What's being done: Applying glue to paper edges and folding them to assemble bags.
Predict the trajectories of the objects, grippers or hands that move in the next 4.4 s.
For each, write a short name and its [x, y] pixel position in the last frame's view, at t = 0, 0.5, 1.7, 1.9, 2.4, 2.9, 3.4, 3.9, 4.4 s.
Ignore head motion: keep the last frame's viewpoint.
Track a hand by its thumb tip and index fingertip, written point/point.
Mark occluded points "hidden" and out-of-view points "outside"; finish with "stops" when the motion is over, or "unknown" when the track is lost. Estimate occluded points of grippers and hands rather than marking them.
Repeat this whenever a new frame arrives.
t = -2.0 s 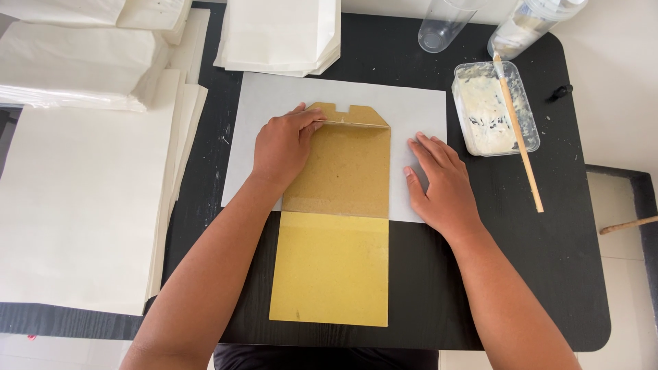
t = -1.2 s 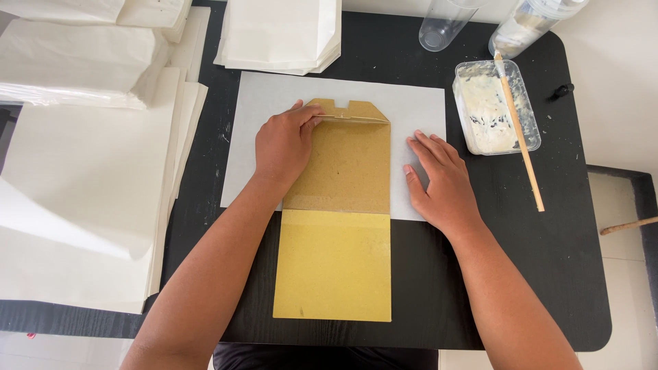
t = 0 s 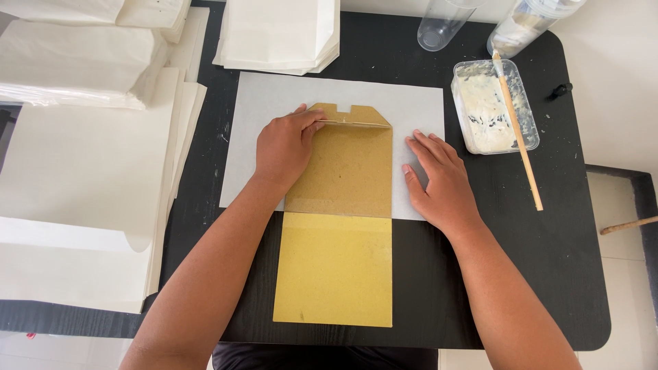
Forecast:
left hand: [318, 123]/[327, 119] [335, 130]/[331, 105] [354, 158]/[354, 123] [353, 158]/[353, 121] [352, 156]/[350, 124] [353, 155]/[350, 124] [352, 155]/[349, 124] [335, 145]/[349, 125] [348, 152]/[346, 121]
right hand: [406, 168]/[407, 143] [406, 168]/[407, 144] [405, 169]/[425, 133] [409, 173]/[426, 138] [424, 168]/[444, 138] [432, 161]/[437, 143] [388, 145]/[399, 160] [347, 151]/[353, 163] [378, 208]/[375, 168]

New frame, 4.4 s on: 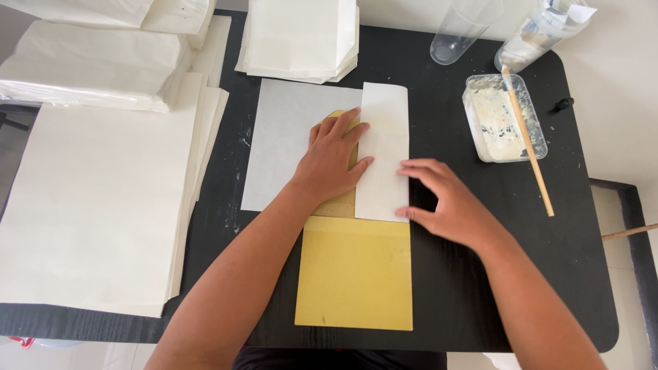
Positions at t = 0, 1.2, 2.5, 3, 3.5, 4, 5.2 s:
white paper sheet: [358, 149] [362, 153] [369, 163] stops
left hand: [370, 158]/[367, 128] [420, 134]/[416, 101] [368, 235]/[376, 200] [369, 234]/[374, 200] [371, 235]/[369, 197] [302, 155]/[275, 120] [309, 142]/[310, 160]
right hand: [401, 212]/[397, 173] [398, 218]/[402, 175] [399, 207]/[403, 167] [394, 161]/[402, 125] [378, 170]/[389, 134] stops

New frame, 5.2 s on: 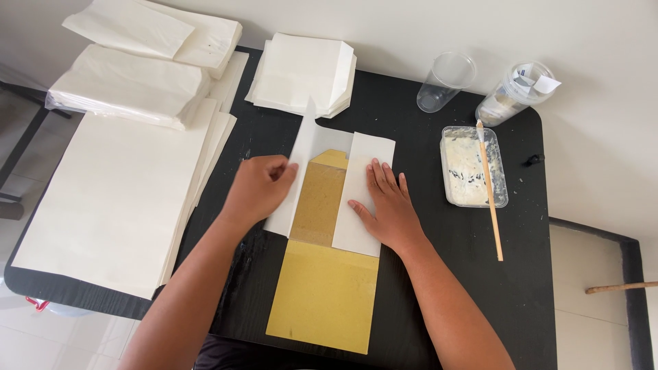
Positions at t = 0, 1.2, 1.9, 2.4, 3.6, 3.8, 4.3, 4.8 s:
white paper sheet: [342, 189] [348, 189] [361, 186] [365, 187] [371, 184] stops
left hand: [289, 171]/[289, 186] [349, 226]/[351, 185] [354, 191]/[359, 164] [363, 176]/[362, 141] [377, 169]/[390, 149] [380, 169]/[392, 148] [374, 158]/[375, 138] [349, 167]/[347, 148]
right hand: [349, 201]/[367, 169] [356, 197]/[364, 169] [360, 193]/[369, 165] [361, 193]/[369, 165] [349, 222]/[379, 166] [350, 247]/[380, 168] [371, 185]/[385, 162] [371, 184]/[369, 165]

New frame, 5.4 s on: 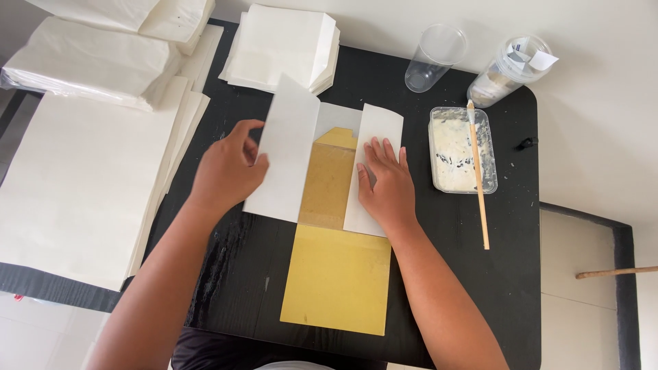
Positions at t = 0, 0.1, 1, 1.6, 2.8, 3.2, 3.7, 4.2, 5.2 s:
long wooden glue brush: [478, 174] [478, 174] [476, 165] [476, 173] [563, 122] [554, 123] [541, 120] [539, 117] [501, 123]
left hand: [260, 163]/[263, 128] [252, 166]/[250, 131] [359, 209]/[357, 165] stops
right hand: [359, 166]/[363, 146] [355, 169]/[363, 148] [441, 155]/[449, 151] [470, 149]/[460, 140] [491, 130]/[487, 136] [484, 128]/[479, 136] [476, 130]/[473, 139] [482, 132]/[475, 144] [456, 133]/[458, 145]

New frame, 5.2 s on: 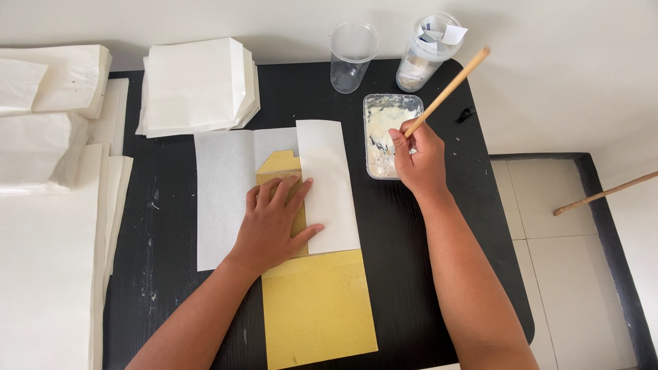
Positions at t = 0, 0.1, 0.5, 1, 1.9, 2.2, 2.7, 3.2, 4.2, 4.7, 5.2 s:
long wooden glue brush: [434, 106] [468, 82] [502, 98] [392, 136] [337, 155] [268, 156] [274, 190] [273, 197] [281, 203] stops
left hand: [321, 226]/[310, 184] [322, 226]/[310, 184] [324, 232]/[311, 184] [324, 231]/[309, 185] [201, 210]/[208, 197] [200, 208]/[205, 200] [198, 206]/[201, 196] [195, 205]/[199, 196] [195, 206]/[200, 196] [196, 207]/[200, 196] [188, 205]/[198, 196]
right hand: [393, 127]/[399, 138] [411, 121]/[412, 130] [456, 105]/[448, 114] [342, 154]/[348, 151] [283, 190]/[293, 182] [220, 204]/[228, 195] [218, 234]/[221, 228] [219, 247]/[223, 243] [218, 243]/[223, 240] [222, 237]/[225, 235] [221, 231]/[225, 226]

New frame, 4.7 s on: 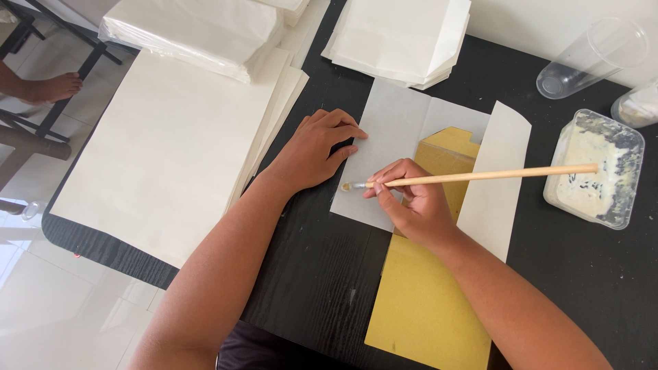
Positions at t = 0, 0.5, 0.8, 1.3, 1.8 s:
long wooden glue brush: [469, 177] [470, 178] [463, 175] [450, 179] [444, 172]
left hand: [355, 147]/[361, 138] [350, 142]/[361, 137] [347, 140]/[360, 138] [346, 140]/[360, 138] [339, 138]/[363, 138]
right hand: [379, 188]/[381, 187] [380, 182]/[384, 179] [375, 192]/[379, 192] [368, 208]/[371, 206] [371, 206]/[369, 207]

